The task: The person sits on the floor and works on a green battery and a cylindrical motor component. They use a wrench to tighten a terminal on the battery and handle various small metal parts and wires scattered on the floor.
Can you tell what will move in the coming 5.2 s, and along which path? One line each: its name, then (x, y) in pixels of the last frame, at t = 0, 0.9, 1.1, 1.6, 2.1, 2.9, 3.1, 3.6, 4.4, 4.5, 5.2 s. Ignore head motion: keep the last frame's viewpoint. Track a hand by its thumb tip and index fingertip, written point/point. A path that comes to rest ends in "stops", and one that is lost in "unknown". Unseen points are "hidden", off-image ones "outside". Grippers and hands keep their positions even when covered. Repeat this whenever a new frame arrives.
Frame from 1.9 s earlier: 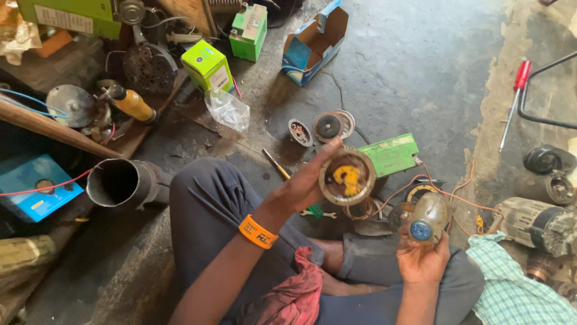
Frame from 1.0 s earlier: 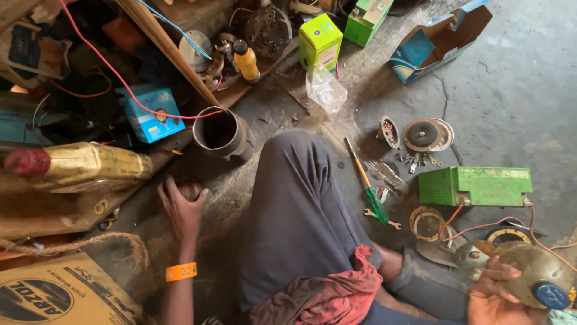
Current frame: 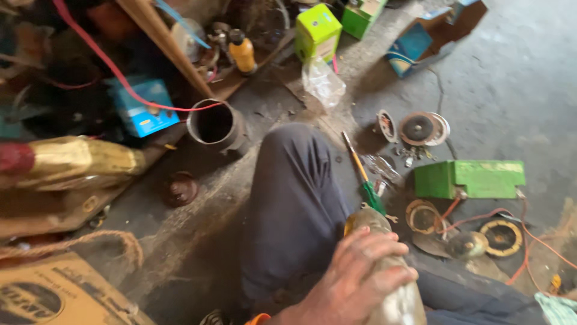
clear plastic bottle with blue cap: (383, 266) (170, 208) (132, 197) stops
small steel wrench: (382, 214) (382, 214) (382, 214) (370, 216) (369, 218) (368, 227) stops
right hand: (428, 286)/(388, 262) (384, 231)/(391, 220) (384, 225)/(393, 212) (383, 215)/(387, 212) (388, 219)/(385, 216) (379, 232)/(384, 230) (402, 233)/(401, 232) (428, 234)/(424, 233) (441, 234)/(437, 230) (439, 234)/(435, 231) (429, 232)/(423, 230)

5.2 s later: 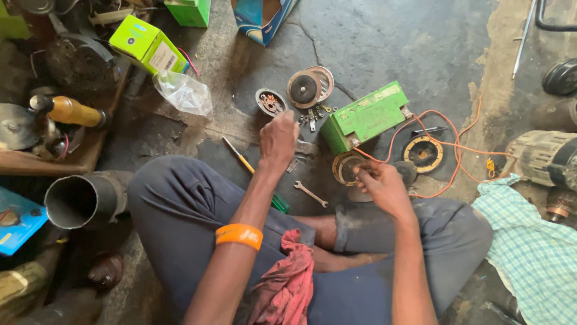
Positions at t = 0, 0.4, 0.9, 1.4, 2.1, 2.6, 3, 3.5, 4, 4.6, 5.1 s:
long flat metal bracket: (293, 165) (289, 152) (293, 155) (295, 166) (302, 169) (306, 167) (308, 166) (307, 169) (311, 173) (260, 166) (208, 198)
left hand: (294, 122)/(292, 124) (285, 132)/(297, 136) (287, 134)/(301, 137) (297, 140)/(305, 151) (304, 149)/(316, 154) (311, 145)/(318, 150) (311, 143)/(320, 148) (312, 145)/(320, 149) (316, 146)/(325, 159) (249, 164)/(261, 160) (108, 258)/(114, 251)
right hand: (355, 172)/(353, 172) (305, 171)/(308, 162) (296, 170)/(303, 162) (307, 168)/(307, 158) (371, 167)/(365, 162) (346, 174)/(346, 164) (342, 171)/(339, 162) (335, 164)/(334, 160) (339, 169)/(336, 162) (343, 157)/(340, 153) (337, 157)/(335, 153)

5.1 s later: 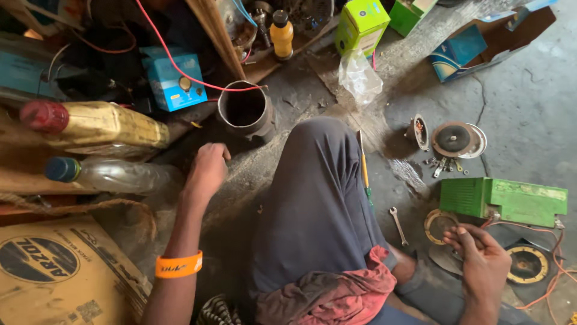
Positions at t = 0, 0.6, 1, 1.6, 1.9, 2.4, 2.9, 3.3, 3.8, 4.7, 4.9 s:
green battery with orange wires: (502, 200) (502, 200) (502, 200) (502, 200) (502, 200) (502, 200) (502, 200) (502, 200) (502, 200) (502, 200) (511, 218)
long flat metal bracket: (344, 180) (275, 168) (235, 160) stops
black horn body with tan rim: (526, 265) (526, 265) (526, 265) (526, 265) (522, 283) (502, 265) outside (510, 305) (221, 191) (225, 203) (225, 203)
grey metal diaphragm disc: hidden hidden hidden (475, 281) (474, 282) (463, 272) outside outside hidden hidden hidden
tan gasket rings: (442, 227) (442, 227) (442, 227) (442, 227) (442, 227) (430, 240) (432, 246) (456, 244) (381, 245) (235, 247) (235, 247)
left hand: (221, 157)/(227, 156) (230, 164)/(223, 152) (213, 158)/(207, 156) (415, 255)/(422, 242) (426, 233)/(428, 225) (416, 222)/(419, 216) (420, 232)/(432, 223) (442, 223)/(444, 217) (202, 207)/(205, 188) (408, 235)/(412, 232) (396, 229)/(402, 227)
right hand: (462, 232)/(458, 226) (463, 231)/(460, 226) (487, 246)/(484, 240) (487, 287)/(540, 281) (479, 281)/(553, 286) (482, 275)/(515, 272) outside outside/(509, 292) (235, 230)/(241, 192) (487, 243)/(504, 188) (501, 236)/(506, 194)

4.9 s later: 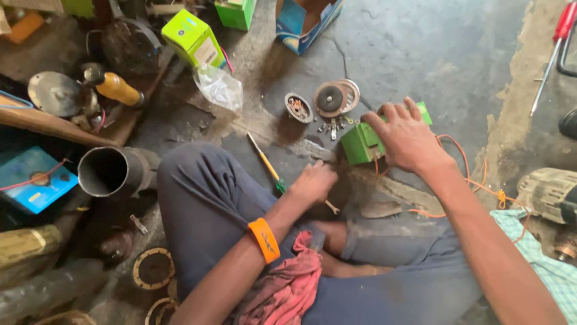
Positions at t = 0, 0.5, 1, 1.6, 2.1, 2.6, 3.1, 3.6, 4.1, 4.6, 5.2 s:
green battery with orange wires: (383, 134) (432, 150) (456, 142) (456, 142) (456, 142) (456, 142) (456, 142) (456, 142) (464, 147) (432, 156) (415, 160)
round horn housing with copper coil: (298, 107) (298, 107) (298, 107) (304, 116) (302, 133) (290, 132) stops
brown piece of sandpaper: (380, 209) (380, 209) (380, 209) (380, 209) (380, 209) (380, 209) (391, 209) (393, 173) (417, 131) hidden hidden
small metal contact strip: (334, 132) (334, 132) (334, 132) (334, 132) (336, 131) (380, 175) (458, 179) hidden hidden hidden hidden
left hand: (324, 190)/(328, 185) (328, 190)/(328, 190) (325, 190)/(326, 185) (304, 106)/(298, 99) (301, 109)/(303, 106) (323, 121)/(322, 116) (377, 203)/(379, 199) (400, 156)/(400, 152) (439, 168)/(427, 128) (411, 175)/(396, 143) (340, 166)/(330, 153)
right hand: (384, 153)/(366, 117) (437, 169)/(422, 127) (354, 185)/(350, 168) (338, 185)/(337, 179) (336, 133)/(343, 133) (386, 174)/(387, 171) (461, 180)/(447, 175) (387, 200)/(382, 206) (369, 214)/(369, 215) (367, 210)/(367, 208) (355, 202)/(353, 209)

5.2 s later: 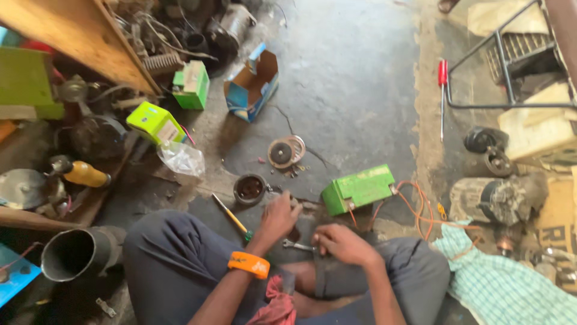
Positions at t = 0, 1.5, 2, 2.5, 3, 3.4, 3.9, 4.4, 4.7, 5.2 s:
green battery with orange wires: (359, 190) (377, 181) (374, 184) (374, 183) (374, 184) (376, 178) (377, 180) (374, 181) (374, 184) (377, 180)
brown piece of sandpaper: hidden (400, 161) (380, 164) (371, 174) stops
small metal contact strip: hidden (408, 200) (391, 199) (380, 204) (379, 203) (380, 202) (377, 207) (372, 209) (374, 211) (386, 202)
left hand: (300, 209)/(289, 198) (361, 194)/(377, 175) (366, 194)/(379, 181) (361, 205)/(375, 190) (363, 208)/(376, 191) (364, 209)/(374, 193) (365, 210)/(375, 194) (364, 211)/(376, 194) (362, 212)/(376, 194) (360, 213)/(377, 194)
right hand: (319, 239)/(319, 246) (414, 205)/(410, 197) (394, 204)/(395, 197) (383, 207)/(385, 205) (379, 203)/(371, 212) (378, 205)/(372, 211) (377, 204)/(372, 215) (377, 203)/(372, 216) (375, 203)/(371, 215) (379, 205)/(374, 218)

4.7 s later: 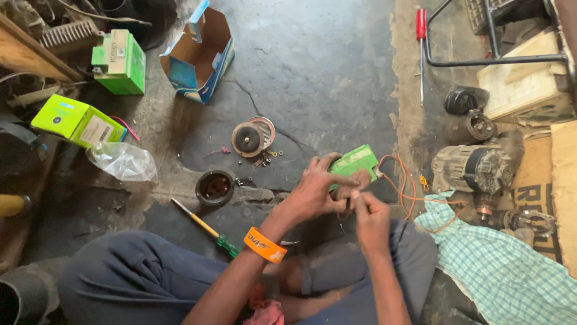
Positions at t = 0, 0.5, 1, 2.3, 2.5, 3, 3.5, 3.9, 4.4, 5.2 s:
small metal contact strip: (355, 194) (367, 181) (354, 190) (371, 189) (364, 191) (360, 190) (361, 186) (346, 194) (358, 191) (354, 195)
right hand: (357, 188)/(353, 201) (361, 188)/(357, 204) (361, 190)/(356, 203) (371, 189)/(362, 194) (365, 197)/(361, 188) (360, 197)/(363, 189) (364, 193)/(359, 193) (358, 195)/(350, 200) stops

